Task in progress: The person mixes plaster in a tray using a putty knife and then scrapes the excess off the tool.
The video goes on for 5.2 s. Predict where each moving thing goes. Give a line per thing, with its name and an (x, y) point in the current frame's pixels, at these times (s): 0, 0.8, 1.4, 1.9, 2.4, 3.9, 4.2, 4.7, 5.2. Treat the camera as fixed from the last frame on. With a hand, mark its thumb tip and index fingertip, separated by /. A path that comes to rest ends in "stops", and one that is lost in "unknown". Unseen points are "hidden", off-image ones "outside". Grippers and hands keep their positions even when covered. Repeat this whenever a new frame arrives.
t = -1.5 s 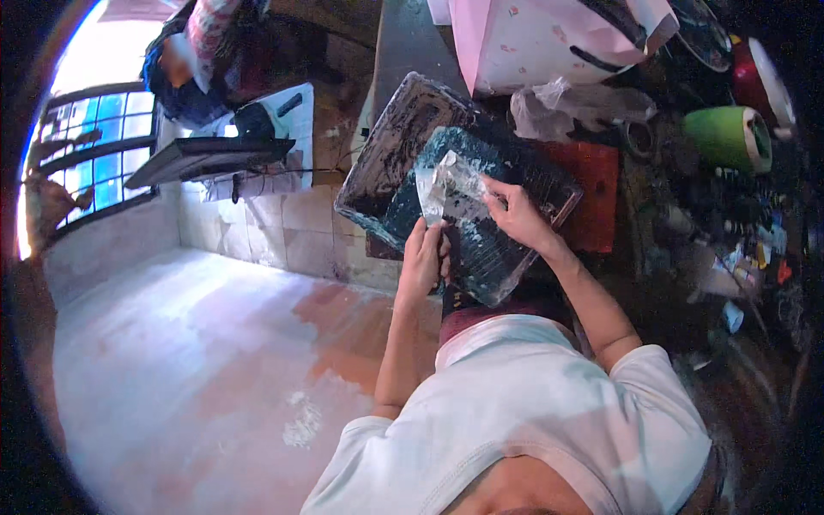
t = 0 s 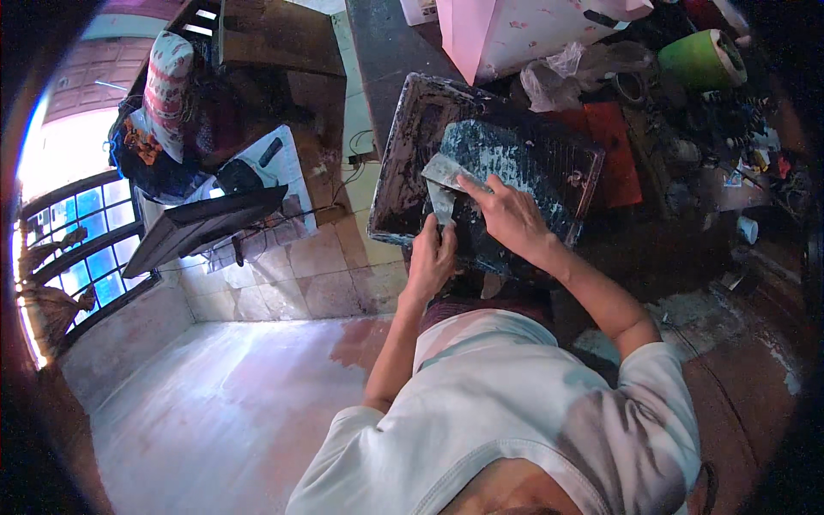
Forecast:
wide metal putty knife with dark handle: (443, 214) (436, 203) (384, 195) (388, 137) (390, 144) (402, 128) (397, 130) (387, 130) (379, 131)
shiny plaster-coated putty knife: (463, 182) (480, 189) (487, 168) (488, 163) (502, 165) (502, 174) (496, 181) (466, 174) (466, 166)
black plaster-stained paint tray: (487, 178) (487, 178) (487, 178) (493, 190) (489, 206) (500, 205) (492, 215) (476, 205) (476, 199)
left hand: (451, 220)/(447, 221) (441, 214)/(435, 211) (404, 216)/(389, 212) (404, 164)/(380, 147) (401, 173)/(383, 161) (414, 159)/(397, 146) (414, 162)/(396, 148) (405, 161)/(385, 149) (397, 158)/(377, 148)
right hand: (486, 198)/(465, 172) (493, 189)/(475, 180) (500, 183)/(483, 165) (502, 178)/(485, 159) (530, 176)/(511, 163) (518, 190)/(505, 174) (515, 195)/(498, 181) (477, 177)/(466, 167) (471, 167)/(461, 156)

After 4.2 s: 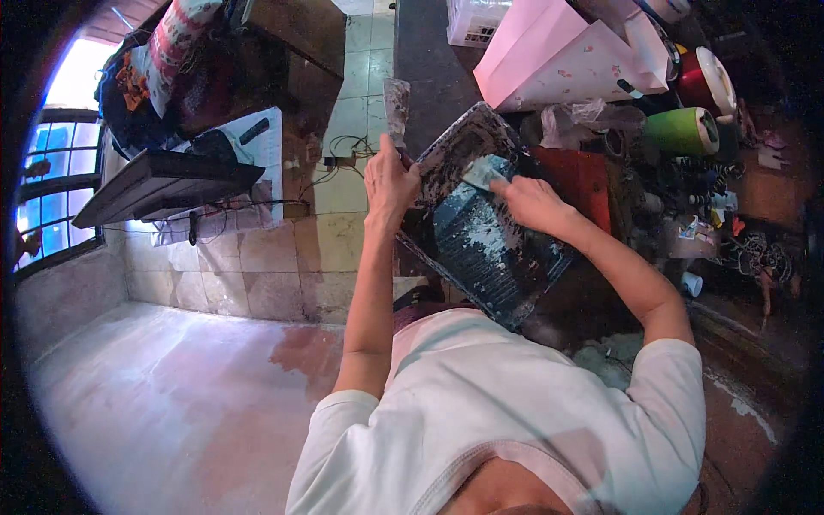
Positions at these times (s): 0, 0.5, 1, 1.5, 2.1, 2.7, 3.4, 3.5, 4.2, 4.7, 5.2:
wide metal putty knife with dark handle: (397, 130) (387, 130) (379, 131) (387, 135) (391, 133) (388, 136) (388, 135) (393, 132) (397, 130) stops
shiny plaster-coated putty knife: (496, 182) (465, 174) (465, 167) (481, 158) (490, 160) (485, 161) (480, 162) (484, 168) (489, 146) (489, 159) (484, 166)
black plaster-stained paint tray: (492, 215) (475, 205) (476, 199) (479, 206) (484, 202) stops
left hand: (413, 162)/(395, 149) (404, 161)/(385, 149) (396, 158)/(377, 148) (406, 165)/(385, 152) (408, 164)/(388, 150) (409, 166)/(387, 151) (411, 164)/(388, 149) (410, 164)/(388, 148) (413, 164)/(392, 150) (410, 160)/(391, 146) (416, 165)/(396, 149)
right hand: (514, 195)/(498, 181) (476, 177)/(466, 167) (471, 168)/(461, 156) (490, 168)/(485, 161) (503, 172)/(496, 170) (501, 166)/(495, 163) (495, 172)/(495, 169) (496, 181)/(495, 180) (499, 149)/(494, 152) (502, 168)/(499, 162) (499, 168)/(499, 164)

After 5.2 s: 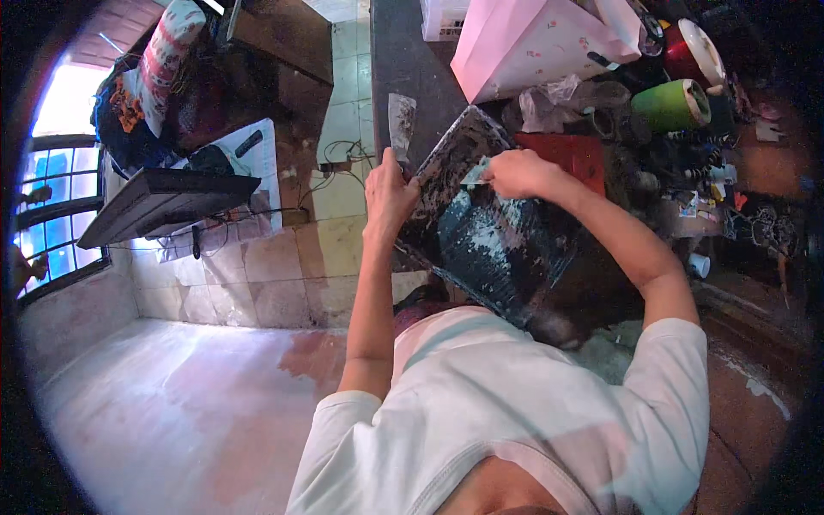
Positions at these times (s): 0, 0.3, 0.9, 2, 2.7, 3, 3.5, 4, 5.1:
wide metal putty knife with dark handle: (400, 143) (400, 143) (404, 142) (412, 167) (411, 169) (405, 170) (407, 167) (409, 167) (404, 173)
shiny plaster-coated putty knife: (485, 174) (494, 160) (508, 162) (498, 178) (477, 163) (491, 174) (480, 160) (477, 159) (481, 179)
left hand: (417, 176)/(396, 160) (412, 174)/(395, 160) (413, 174)/(397, 161) (409, 207)/(394, 167) (407, 210)/(401, 169) (403, 208)/(393, 173) (406, 207)/(403, 172) stops
right hand: (501, 176)/(500, 171) (511, 166)/(506, 162) (524, 169)/(522, 166) (503, 183)/(500, 178) (486, 166)/(482, 162) (501, 181)/(495, 177) (495, 170)/(484, 165) (489, 160)/(484, 157) (495, 183)/(485, 169)

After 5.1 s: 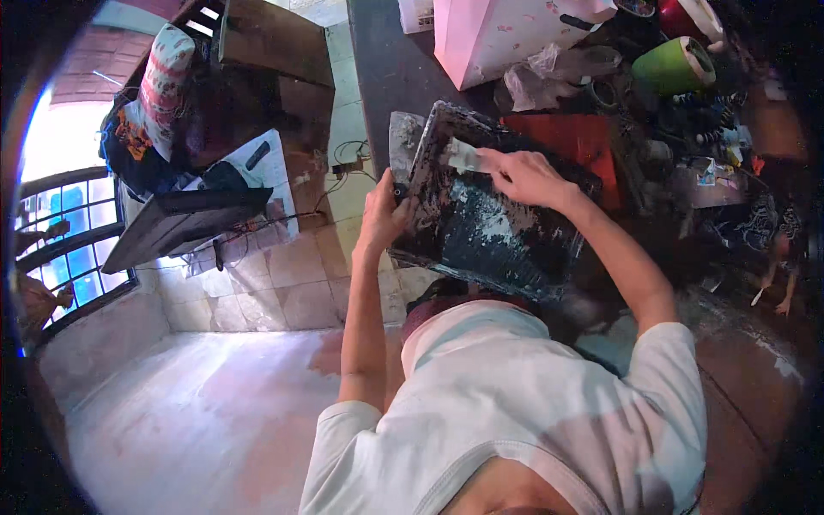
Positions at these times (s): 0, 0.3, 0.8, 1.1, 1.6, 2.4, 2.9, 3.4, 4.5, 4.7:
wide metal putty knife with dark handle: (402, 164) (405, 156) (413, 157) (411, 156) (410, 157) (388, 178) (463, 210) (471, 200) (454, 201) (449, 192)
shiny plaster-coated putty knife: (482, 162) (488, 169) (498, 158) (494, 166) (503, 173) (511, 174) (482, 162) (482, 166) (474, 196) (479, 216)
left hand: (411, 193)/(401, 166) (411, 190)/(398, 161) (409, 196)/(395, 158) (411, 197)/(396, 158) (409, 194)/(397, 162) (409, 206)/(400, 197) (459, 231)/(452, 216) (469, 219)/(465, 219) (460, 215)/(455, 220) (454, 205)/(450, 210)
right hand: (497, 165)/(485, 152) (497, 181)/(491, 173) (508, 168)/(497, 157) (504, 173)/(488, 155) (523, 185)/(509, 171) (523, 170)/(518, 183) (497, 169)/(489, 170) (491, 180)/(488, 181) (482, 187)/(473, 202) (489, 208)/(480, 225)

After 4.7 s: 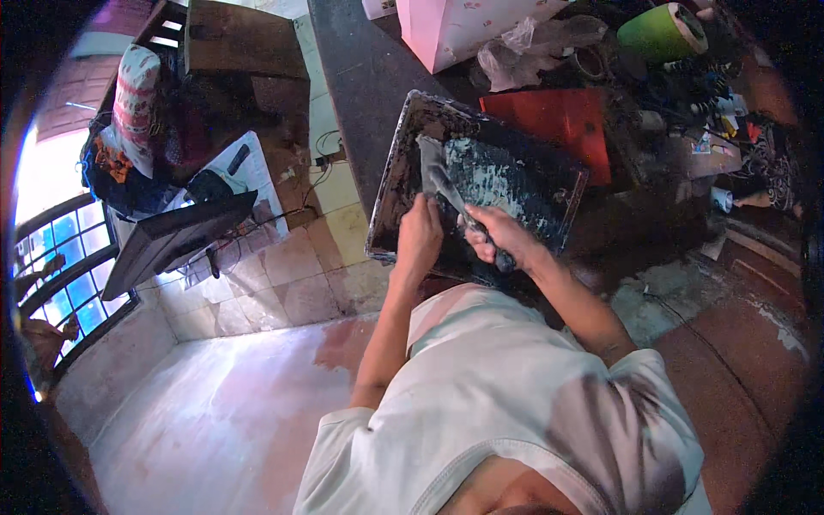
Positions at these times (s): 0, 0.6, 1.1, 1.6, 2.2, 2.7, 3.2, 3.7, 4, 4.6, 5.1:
wide metal putty knife with dark handle: (429, 185) (430, 187) (431, 193) (424, 191) (421, 190) (428, 204) (411, 215) (408, 189) (417, 175) stops
shiny plaster-coated putty knife: (461, 209) (460, 192) (463, 184) (460, 172) (493, 157) (464, 150) (452, 161) (461, 145) (470, 142) (476, 155) (472, 158)
left hand: (435, 199)/(432, 204) (437, 203)/(431, 206) (435, 205)/(431, 207) (431, 209)/(425, 211) (424, 208)/(418, 210) (430, 222)/(424, 224) (414, 232)/(409, 235) (416, 211)/(410, 211) (419, 197)/(416, 196) stops
right hand: (471, 200)/(464, 218) (477, 212)/(466, 187) (476, 197)/(466, 178) (479, 189)/(468, 172) (511, 168)/(500, 157) (482, 159)/(480, 154) (466, 171)/(458, 163) (468, 155)/(460, 144) (479, 151)/(478, 148) (485, 169)/(489, 167) (480, 169)/(477, 164)

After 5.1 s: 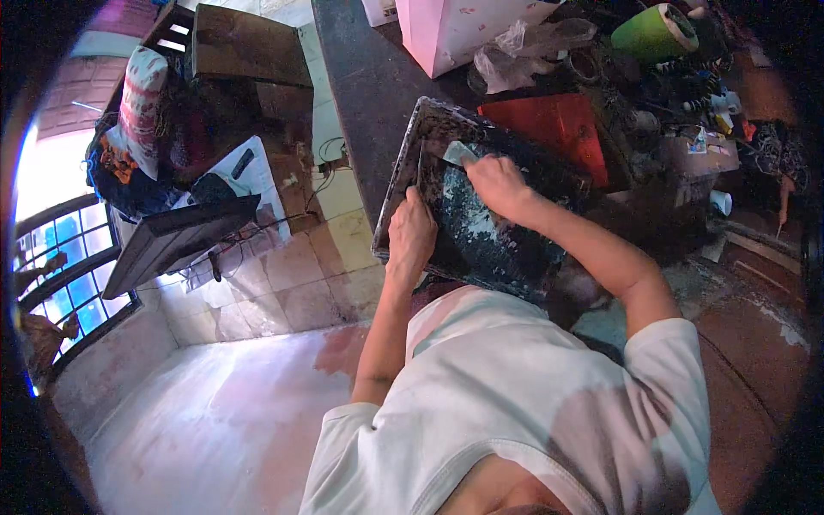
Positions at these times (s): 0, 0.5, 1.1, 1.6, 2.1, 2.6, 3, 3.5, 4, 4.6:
wide metal putty knife with dark handle: (418, 180) (430, 163) (417, 166) (420, 185) (426, 193) (428, 192) (426, 212) (413, 218) (396, 214) (418, 183)
shiny plaster-coated putty knife: (469, 160) (464, 158) (469, 157) (461, 147) (452, 135) (457, 137) (458, 152) (463, 153) (448, 143) (441, 142)
black plaster-stained paint tray: (476, 201) (475, 200) (476, 202) (476, 200) (476, 200) (479, 202) (479, 201) (480, 201) (467, 194) (461, 195)
left hand: (419, 199)/(417, 197) (425, 185)/(422, 183) (416, 185)/(411, 187) (417, 207)/(415, 206) (421, 216)/(419, 214) (422, 216)/(420, 216) (420, 240)/(417, 235) (407, 243)/(406, 238) (396, 240)/(393, 238) (416, 204)/(412, 203)
right hand: (477, 171)/(474, 166) (481, 169)/(471, 161) (482, 162)/(478, 157) (472, 145)/(471, 145) (466, 145)/(466, 144) (468, 140)/(467, 140) (473, 157)/(466, 154) (478, 153)/(476, 151) (461, 147)/(454, 144) (458, 137)/(441, 135)

